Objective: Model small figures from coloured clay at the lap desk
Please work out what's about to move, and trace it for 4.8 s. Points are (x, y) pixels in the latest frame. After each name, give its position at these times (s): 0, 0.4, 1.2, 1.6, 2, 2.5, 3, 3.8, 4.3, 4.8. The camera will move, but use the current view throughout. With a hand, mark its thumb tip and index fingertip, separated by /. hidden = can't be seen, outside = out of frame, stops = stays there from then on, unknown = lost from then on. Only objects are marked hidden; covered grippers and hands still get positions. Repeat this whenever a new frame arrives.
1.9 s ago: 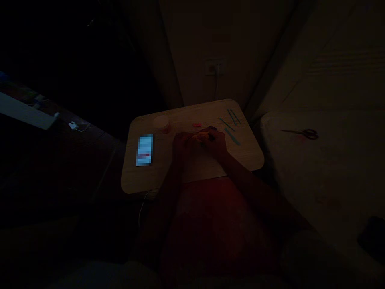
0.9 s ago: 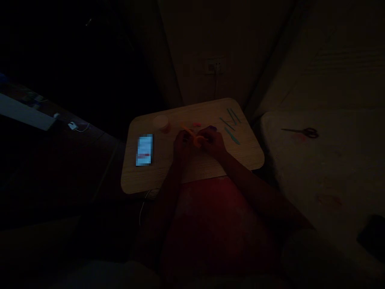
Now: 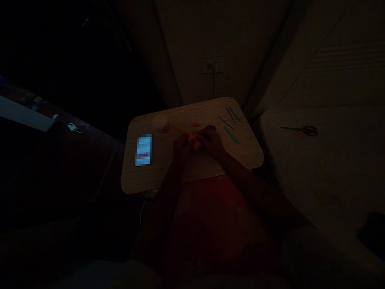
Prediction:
orange clay figure: (195, 140) (198, 137) (201, 135) (199, 137) (188, 134) (193, 135) (197, 139) (195, 142) stops
thin orange clay stick: (182, 129) (198, 119) (203, 119) (199, 118) (186, 119) (192, 121) (196, 122) (193, 127) (184, 124) (179, 127)
left hand: (196, 138)/(192, 141) (199, 138)/(198, 141) (196, 137)/(194, 142) (200, 139)/(198, 143) (188, 134)/(187, 139) (196, 139)/(192, 139) (198, 139)/(199, 140) (193, 137)/(194, 144) (191, 135)/(193, 139) (194, 137)/(193, 144)
right hand: (194, 136)/(196, 137) (199, 134)/(201, 134) (202, 129)/(203, 138) (199, 133)/(199, 139) (200, 135)/(195, 140) (193, 142)/(193, 138) (194, 138)/(198, 142) (190, 144)/(193, 144) (189, 146)/(195, 148) (194, 140)/(199, 147)

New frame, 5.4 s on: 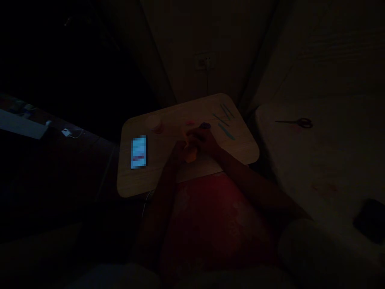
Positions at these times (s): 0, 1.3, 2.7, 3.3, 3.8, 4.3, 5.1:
orange clay figure: (191, 153) (179, 138) (179, 130) (174, 128) (178, 131) stops
thin orange clay stick: (186, 138) (155, 119) (157, 119) (169, 117) (179, 120) hidden hidden
right hand: (188, 138)/(188, 138) (152, 114)/(154, 115) (149, 115)/(155, 114) (166, 105)/(171, 106) (176, 118)/(177, 114) (180, 121)/(181, 122) (185, 123)/(188, 124)

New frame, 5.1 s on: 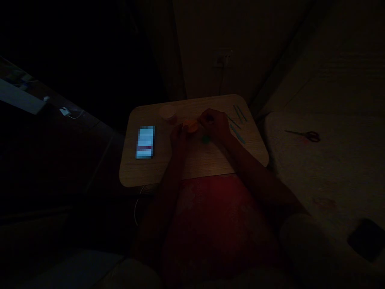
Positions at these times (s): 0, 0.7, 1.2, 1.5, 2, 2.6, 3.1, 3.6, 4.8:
orange clay figure: (191, 126) (191, 130) (191, 130) (196, 127) (193, 127) (192, 128) (193, 131) (197, 140) (202, 126)
left hand: (187, 123)/(187, 124) (193, 125)/(188, 128) (190, 128)/(190, 126) (193, 130)/(192, 125) (195, 126)/(192, 126) (194, 125)/(195, 127) (194, 127)/(195, 130) (202, 130)/(201, 131) (199, 130)/(203, 134)
right hand: (197, 119)/(200, 121) (195, 126)/(196, 126) (191, 127)/(193, 128) (193, 127)/(196, 119) (191, 129)/(195, 122) (190, 125)/(191, 122) (192, 130)/(189, 121) (193, 128)/(192, 129) (203, 122)/(207, 124)

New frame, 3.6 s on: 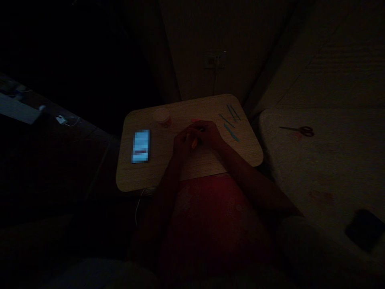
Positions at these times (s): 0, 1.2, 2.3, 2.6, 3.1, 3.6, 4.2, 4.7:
orange clay figure: (192, 141) (196, 127) (197, 131) (200, 126) (190, 132) (191, 136) stops
left hand: (196, 131)/(196, 132) (193, 131)/(197, 135) (174, 123)/(187, 120) (193, 134)/(190, 121) (195, 131)/(198, 128) (186, 130)/(190, 132) (189, 131)/(189, 137) (192, 131)/(192, 137)
right hand: (187, 129)/(187, 130) (196, 123)/(201, 125) (194, 132)/(195, 126) (199, 124)/(201, 121) (193, 130)/(191, 135) (187, 138)/(192, 138) (188, 136)/(192, 140) (191, 133)/(194, 139)

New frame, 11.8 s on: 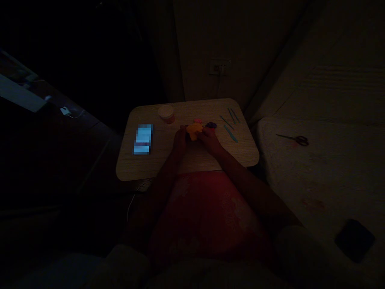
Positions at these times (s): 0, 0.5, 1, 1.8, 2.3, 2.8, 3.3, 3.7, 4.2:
left hand: (186, 121)/(192, 130) (199, 131)/(197, 137) (202, 134)/(197, 141) (201, 135)/(201, 129) (201, 133)/(199, 135) (198, 130)/(196, 138) (187, 123)/(194, 137) (196, 129)/(195, 140) (200, 133)/(199, 135)
right hand: (193, 131)/(191, 132) (196, 130)/(197, 135) (204, 124)/(197, 134) (203, 125)/(201, 129) (197, 130)/(196, 135) (194, 133)/(194, 137) (193, 136)/(196, 135) (197, 133)/(198, 132) (195, 136)/(195, 134)

